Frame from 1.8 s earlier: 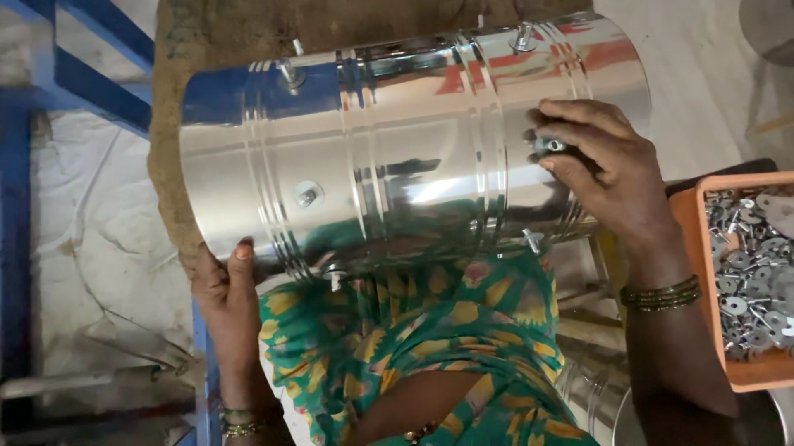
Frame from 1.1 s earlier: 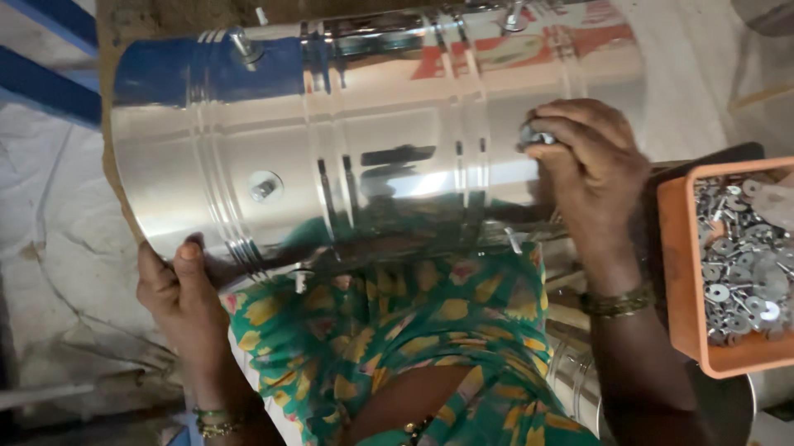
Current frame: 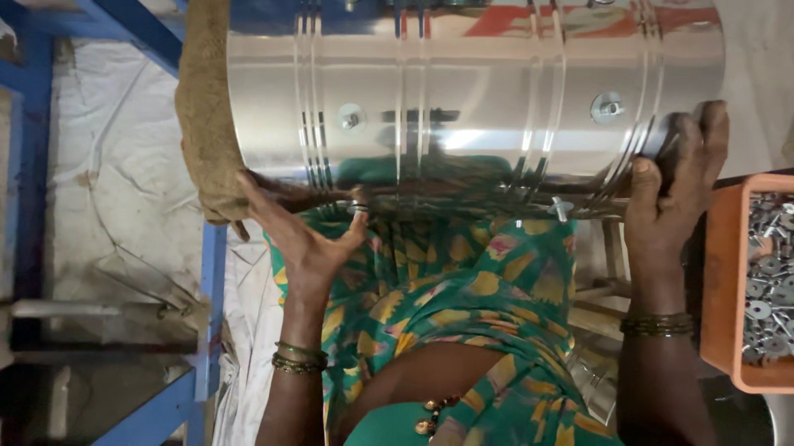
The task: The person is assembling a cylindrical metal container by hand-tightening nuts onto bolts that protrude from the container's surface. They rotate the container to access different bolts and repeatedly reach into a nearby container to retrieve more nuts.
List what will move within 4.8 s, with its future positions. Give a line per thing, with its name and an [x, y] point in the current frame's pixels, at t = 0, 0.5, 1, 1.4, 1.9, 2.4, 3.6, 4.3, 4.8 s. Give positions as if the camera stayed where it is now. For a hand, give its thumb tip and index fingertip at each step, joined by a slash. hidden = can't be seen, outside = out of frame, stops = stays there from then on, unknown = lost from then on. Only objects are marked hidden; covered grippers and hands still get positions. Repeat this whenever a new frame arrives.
shiny ribbed steel cylinder with bolts: [471, 99] [456, 101] [475, 90] [464, 78] [461, 86] [468, 128] [430, 133] [384, 127] [396, 113]
left hand: [365, 219]/[241, 180] [308, 212]/[292, 201] [262, 119]/[251, 98] [256, 135]/[250, 129] [241, 125]/[240, 120] [264, 205]/[263, 186] [205, 62]/[219, 57] [261, 285]/[204, 256] [320, 311]/[247, 227]
right hand: [639, 153]/[678, 117] [654, 168]/[629, 181] [660, 103]/[695, 49] [619, 104]/[618, 80] [613, 81]/[620, 75] [611, 157]/[624, 129] [622, 194]/[674, 160] [619, 3]/outside [556, 69]/[590, 27]

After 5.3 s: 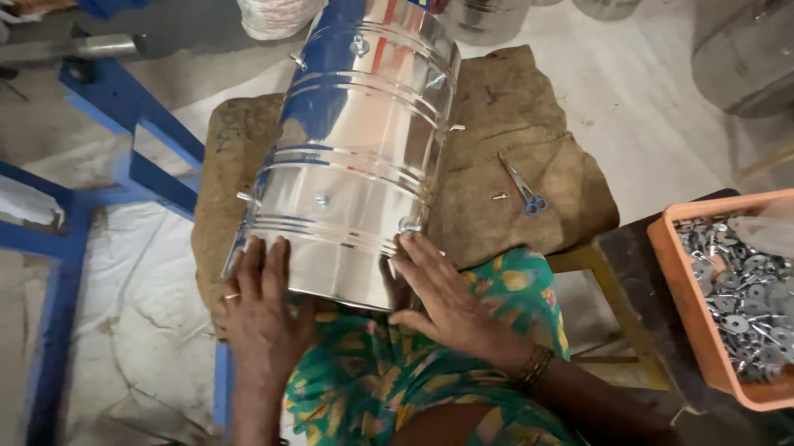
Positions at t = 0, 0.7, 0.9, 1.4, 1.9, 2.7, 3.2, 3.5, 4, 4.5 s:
shiny ribbed steel cylinder with bolts: [354, 149] [407, 173] [422, 175] [440, 196] [402, 255] [351, 241] [378, 222] [374, 211] [380, 209] [383, 206]
left hand: [313, 295]/[283, 240] [461, 330]/[455, 275] [340, 209]/[318, 175] [314, 103]/[283, 90] [232, 257]/[226, 261] [215, 348]/[223, 345] [233, 307]/[230, 301] [229, 265]/[230, 263] [259, 222]/[237, 211] [366, 186]/[332, 151]
right hand: [393, 318]/[394, 257] [559, 219]/[562, 213] [572, 214]/[564, 207] [577, 231]/[581, 217] [574, 237]/[581, 211] [548, 194]/[545, 159] [550, 113]/[550, 96] [517, 112]/[521, 90] [503, 216]/[494, 200] [509, 222]/[503, 213]

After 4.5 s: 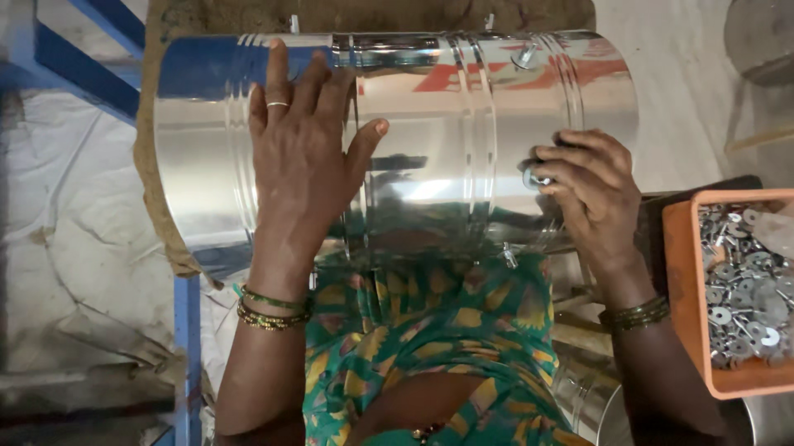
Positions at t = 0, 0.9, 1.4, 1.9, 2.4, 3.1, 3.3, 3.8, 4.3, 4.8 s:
shiny ribbed steel cylinder with bolts: [399, 149] [387, 129] [379, 122] [374, 124] [382, 122] [406, 125] [399, 125] [397, 134] [391, 118] [383, 112]
left hand: [383, 122]/[344, 72] [345, 91]/[312, 40] [341, 91]/[311, 51] [335, 92]/[310, 61] [285, 72]/[274, 48] [218, 39]/[183, 41] [212, 146]/[186, 121] [200, 175]/[225, 192] [176, 131]/[205, 153] [170, 141]/[198, 171]
right hand: [541, 179]/[534, 169] [536, 151]/[536, 125] [538, 150]/[567, 140] [543, 144]/[564, 153] [576, 167]/[583, 162] [500, 240]/[521, 248] [497, 234]/[516, 242] [536, 185]/[538, 201] [524, 143]/[522, 115] [514, 131]/[524, 121]

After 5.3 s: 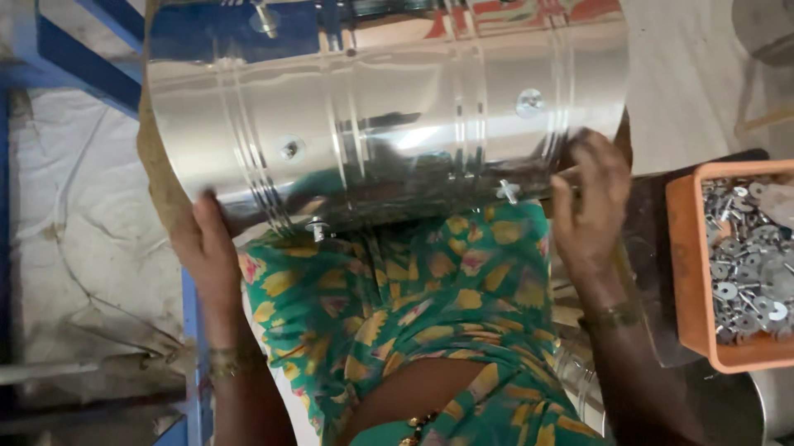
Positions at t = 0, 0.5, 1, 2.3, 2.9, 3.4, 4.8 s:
shiny ribbed steel cylinder with bolts: [391, 105] [401, 102] [374, 135] [382, 139] [397, 116] [390, 94] [411, 149]
left hand: [204, 203]/[213, 199] [237, 213]/[241, 208] [192, 198]/[203, 210] [238, 258]/[246, 248] [189, 168]/[198, 182] [182, 173]/[194, 188] [219, 231]/[230, 237]
right hand: [558, 174]/[585, 137] [600, 158]/[588, 157] [517, 122]/[521, 91] [570, 208]/[570, 202] [612, 109]/[654, 58] [540, 81]/[539, 76] [602, 172]/[646, 127]

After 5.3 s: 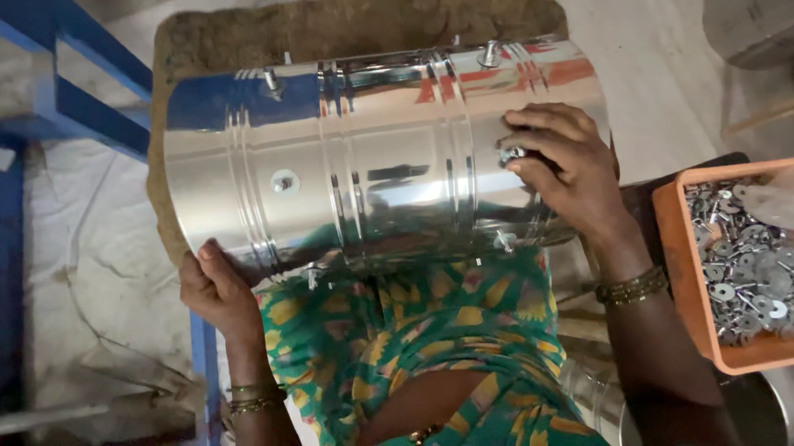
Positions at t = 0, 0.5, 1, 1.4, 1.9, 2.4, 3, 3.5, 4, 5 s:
shiny ribbed steel cylinder with bolts: [391, 161] [377, 144] [387, 163] [382, 153] [383, 158] [371, 134] [399, 166] [395, 170] [395, 150] [381, 132]
left hand: [201, 246]/[222, 253] [192, 242]/[217, 260] [241, 297]/[255, 302] [221, 268]/[235, 277] [194, 240]/[214, 245] [191, 245]/[215, 265] [243, 284]/[249, 290] [228, 263]/[234, 270] [203, 238]/[220, 238] [200, 234]/[221, 248]
right hand: [509, 162]/[506, 141] [503, 154]/[503, 143] [567, 211]/[595, 192] [571, 195]/[563, 207] [526, 145]/[522, 124] [500, 146]/[498, 138] [573, 214]/[609, 176] [577, 206]/[574, 197] [528, 163]/[529, 135] [519, 147]/[515, 127]

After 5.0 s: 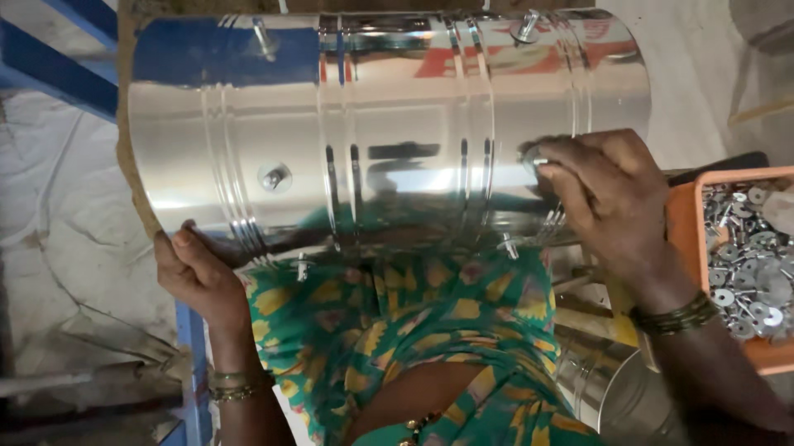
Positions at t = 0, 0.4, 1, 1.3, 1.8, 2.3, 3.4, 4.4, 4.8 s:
shiny ribbed steel cylinder with bolts: [387, 134] [382, 140] [370, 144] [373, 143] [393, 150] [396, 148] [394, 138] [412, 155] [411, 164]
left hand: [175, 233]/[200, 245] [184, 230]/[204, 235] [184, 228]/[208, 240] [181, 221]/[207, 236] [206, 236]/[227, 235] [248, 270]/[258, 269] [185, 234]/[217, 256] [254, 271]/[255, 261] [202, 231]/[207, 230]
right hand: [540, 165]/[539, 143] [585, 168]/[536, 141] [554, 171]/[572, 163] [567, 167]/[565, 150] [566, 157]/[579, 197] [571, 243]/[567, 235] [547, 162]/[543, 148] [594, 236]/[574, 241] [636, 156]/[642, 136]

